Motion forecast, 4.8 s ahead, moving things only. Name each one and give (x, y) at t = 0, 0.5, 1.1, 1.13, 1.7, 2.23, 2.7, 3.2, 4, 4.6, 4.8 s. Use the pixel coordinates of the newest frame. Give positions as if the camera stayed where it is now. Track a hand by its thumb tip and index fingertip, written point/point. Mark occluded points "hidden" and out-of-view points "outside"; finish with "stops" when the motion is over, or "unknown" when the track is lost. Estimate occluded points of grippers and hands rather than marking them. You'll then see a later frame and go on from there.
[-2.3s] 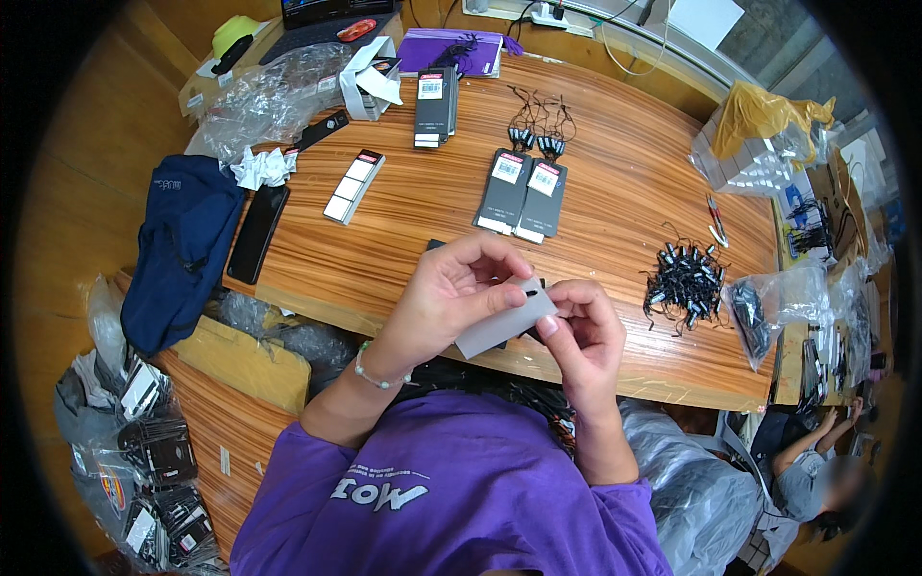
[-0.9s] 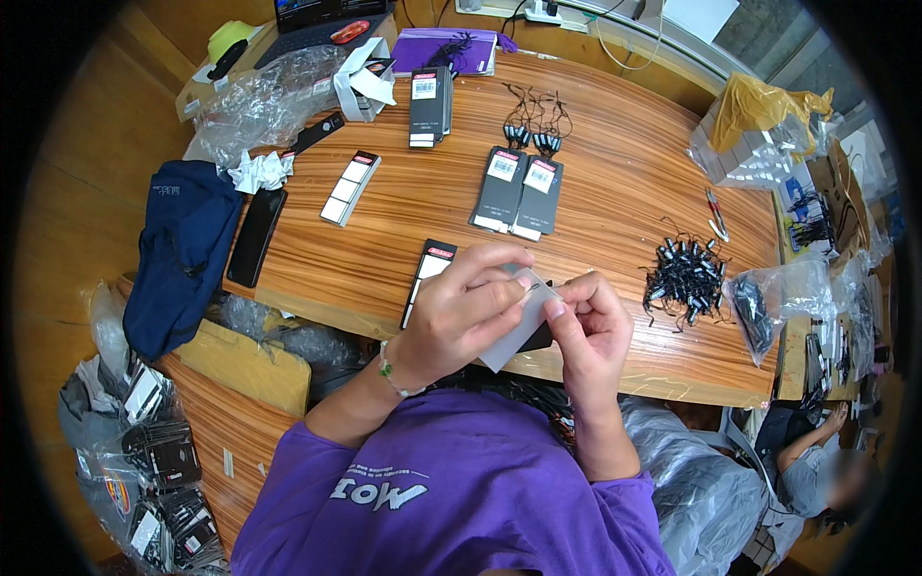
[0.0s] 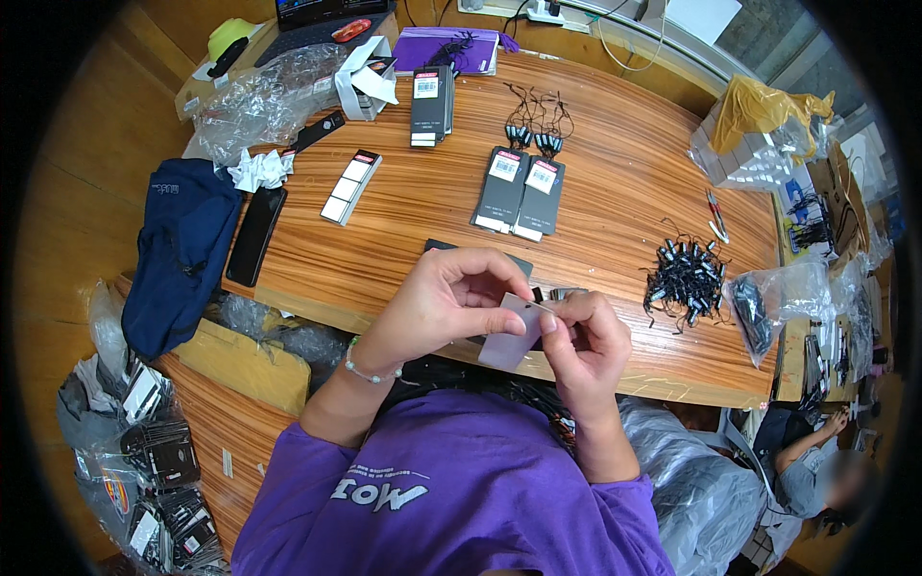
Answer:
long white label tag with grey back: (511, 333) (504, 355) (497, 367) (497, 367) (462, 347) (469, 327) (476, 309) (482, 290) (404, 269) stops
black Dickies hang tag: hidden hidden hidden hidden hidden (525, 329) (513, 332) (509, 331) (539, 289) (534, 296) (533, 301)
black string fastener with plastic seal: (537, 295) (532, 287) (533, 299) (533, 299) (537, 297) (526, 310) (520, 316) (534, 311) (573, 271) (551, 268) (556, 273)
left hand: (521, 314)/(525, 292) (517, 297)/(521, 289) (523, 304)/(527, 296) (522, 305)/(528, 296) (523, 312)/(528, 303) (516, 314)/(510, 292) (506, 320)/(488, 318) (513, 312)/(503, 291) (415, 234)/(413, 225) (540, 330)/(536, 265) (549, 342)/(541, 283)
right hand: (538, 317)/(546, 320) (541, 306)/(535, 300) (539, 323)/(538, 314) (538, 325)/(538, 316) (537, 335)/(542, 319) (535, 324)/(540, 328) (521, 330)/(535, 334) (519, 320)/(537, 322) (554, 275)/(567, 281) (550, 278)/(561, 277) (551, 288)/(562, 282)

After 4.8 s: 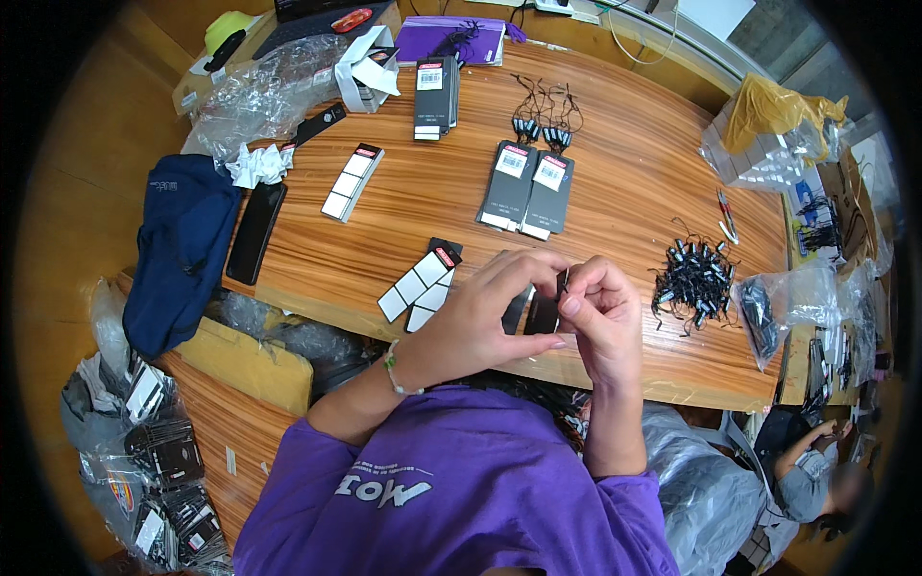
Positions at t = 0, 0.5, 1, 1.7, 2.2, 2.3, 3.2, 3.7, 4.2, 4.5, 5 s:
black Dickies hang tag: (542, 308) (512, 292) (515, 297) (520, 300) (517, 291) (516, 292) (514, 297) (513, 302) (507, 290) (495, 283) (513, 306)
small barcode tag with grey back: hidden hidden hidden hidden hidden hidden hidden hidden (554, 318) (574, 310) (580, 311)
black string fastener with plastic seal: (566, 279) (569, 298) hidden hidden (553, 281) (553, 282) hidden hidden (562, 301) (592, 308) (596, 307)
left hand: (556, 349)/(550, 289) (533, 327)/(533, 255) (542, 335)/(538, 276) (545, 344)/(547, 295) (543, 337)/(544, 290) (546, 333)/(546, 279) (536, 339)/(549, 290) (542, 345)/(544, 296) (524, 316)/(525, 255) (498, 244)/(511, 222) (526, 277)/(525, 243)
right hand: (560, 296)/(571, 289) (544, 300)/(560, 270) (554, 297)/(559, 288) (559, 296)/(560, 289) (558, 298)/(559, 291) (558, 297)/(560, 292) (553, 308)/(556, 309) (549, 307)/(542, 314) (569, 298)/(568, 309) (607, 280)/(597, 290) (616, 281)/(605, 288)

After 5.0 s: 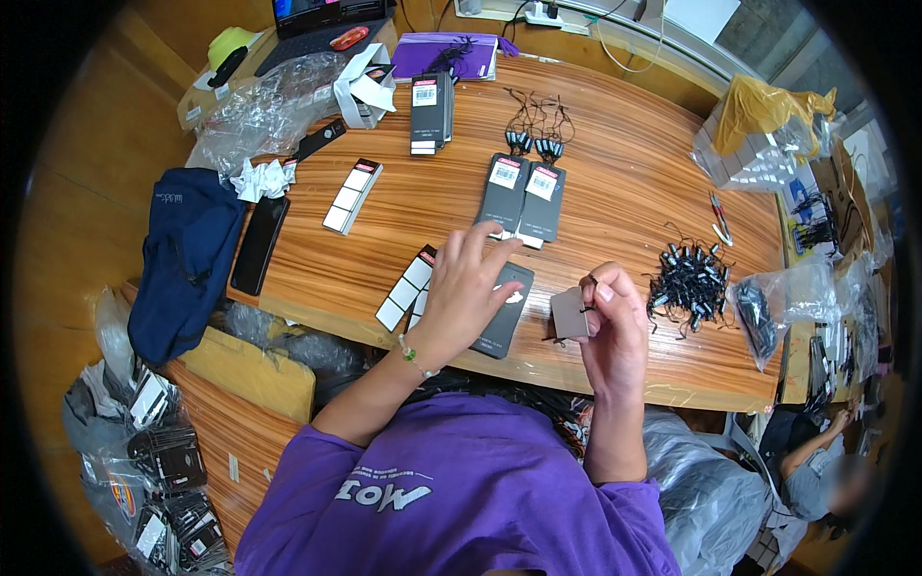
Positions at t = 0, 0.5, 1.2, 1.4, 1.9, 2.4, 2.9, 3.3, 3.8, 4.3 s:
small barcode tag with grey back: (569, 314) (528, 294) (533, 309) (531, 310) (526, 309) (527, 306) (528, 307) (529, 308) (528, 332) (522, 331)
black string fastener with plastic seal: (585, 310) (550, 304) (545, 303) (540, 303) (542, 303) hidden hidden hidden (534, 313) hidden
left hand: (519, 285)/(517, 251) (533, 322)/(516, 268) (533, 336)/(534, 282) (536, 342)/(539, 275) (532, 341)/(527, 297) (533, 337)/(538, 296) (535, 335)/(538, 299) (538, 338)/(541, 289) (526, 316)/(531, 289) (523, 314)/(483, 283)
right hand: (603, 283)/(593, 291) (553, 302)/(559, 285) (550, 308)/(551, 311) (557, 306)/(555, 309) (549, 315)/(551, 318) (547, 308)/(546, 308) (544, 312)/(543, 318) (541, 317)/(541, 322) (542, 322)/(538, 325) (536, 327)/(528, 330)

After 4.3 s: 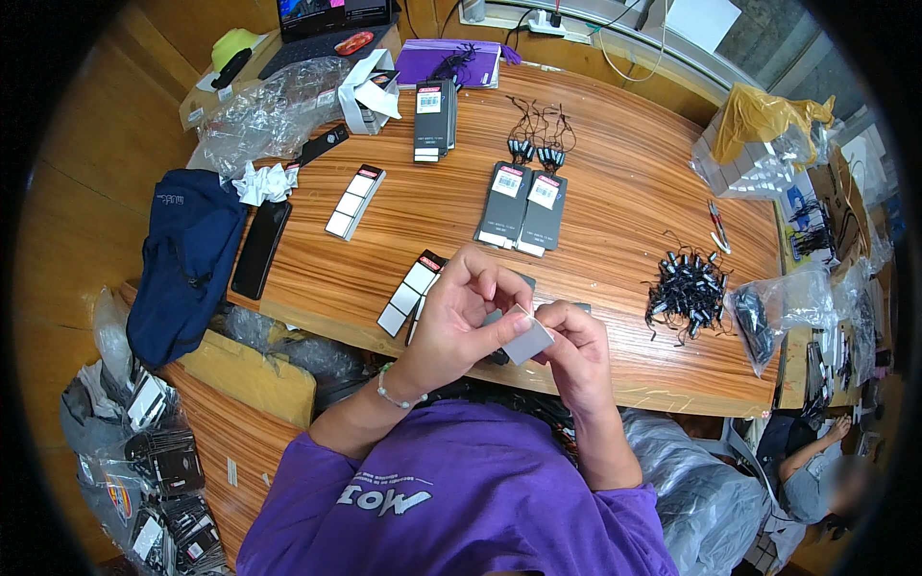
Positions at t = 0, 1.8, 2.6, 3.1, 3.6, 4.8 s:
small barcode tag with grey back: (526, 338) (529, 350) (517, 347) (529, 351) (528, 361) (544, 343)
left hand: (527, 322)/(489, 291) (533, 328)/(501, 301) (528, 319)/(488, 280) (527, 330)/(509, 320) (528, 345)/(508, 318) (548, 367)/(521, 339)
right hand: (539, 334)/(531, 337) (536, 346)/(536, 341) (529, 345)/(535, 341) (540, 345)/(539, 345) (538, 351)/(533, 349) (541, 349)/(548, 348)

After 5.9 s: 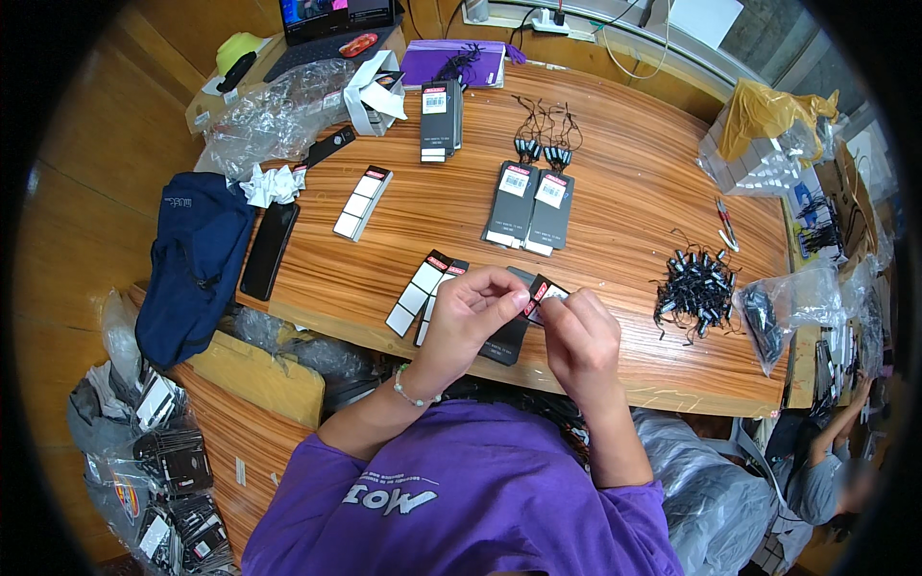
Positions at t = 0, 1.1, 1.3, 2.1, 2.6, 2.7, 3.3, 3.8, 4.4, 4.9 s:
small barcode tag with grey back: (545, 298) (549, 276) (547, 274) (550, 295) (586, 328) (587, 327) (608, 366) (607, 249) (501, 175) (510, 198)
black string fastener with plastic seal: hidden (538, 288) (543, 295) (566, 329) (643, 380) (654, 387) (647, 356) (581, 276) (491, 214) hidden
left hand: (521, 298)/(525, 292) (524, 295)/(528, 292) (528, 296)/(527, 294) (530, 304)/(534, 301) (582, 306)/(570, 314) (590, 307)/(576, 309) (616, 330)/(604, 330) (579, 231)/(601, 242) (471, 178)/(496, 183) (491, 197)/(504, 207)
right hand: (549, 325)/(545, 304) (550, 305)/(547, 293) (551, 308)/(547, 296) (574, 324)/(581, 320) (746, 398)/(748, 388) (736, 369)/(735, 362) (740, 312)/(735, 307) (628, 291)/(643, 247) (566, 273)/(566, 239) (642, 297)/(643, 252)

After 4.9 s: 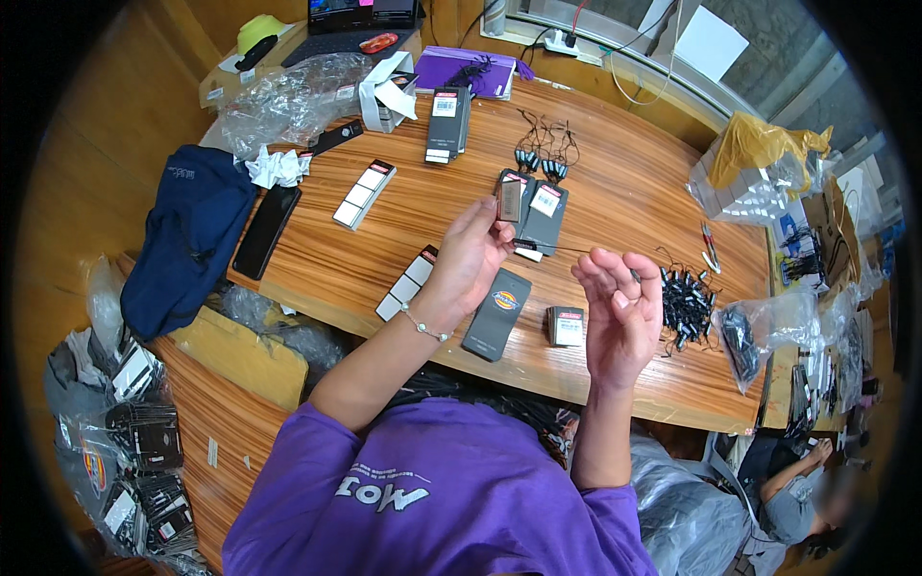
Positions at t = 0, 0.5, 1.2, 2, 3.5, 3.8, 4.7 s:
black Dickies hang tag: (496, 314) (496, 314) (496, 314) (496, 314) (496, 314) (497, 312) (523, 301)
small barcode tag with grey back: (509, 200) (538, 227) (564, 259) (568, 268) hidden (533, 346) (515, 329)
black string fastener with plastic seal: hidden hidden (548, 291) (554, 310) (527, 328) (553, 310) (534, 317)
left hand: (490, 198)/(501, 208) (517, 211)/(517, 216) (554, 275)/(565, 242) (547, 279)/(558, 268) (495, 306)/(498, 270) (496, 306)/(500, 265) (518, 309)/(526, 286)
right hand: (626, 297)/(630, 255) (634, 262)/(627, 256) (572, 263)/(581, 249) (565, 277)/(591, 241) (575, 328)/(587, 304) (558, 327)/(565, 305) (546, 314)/(568, 290)

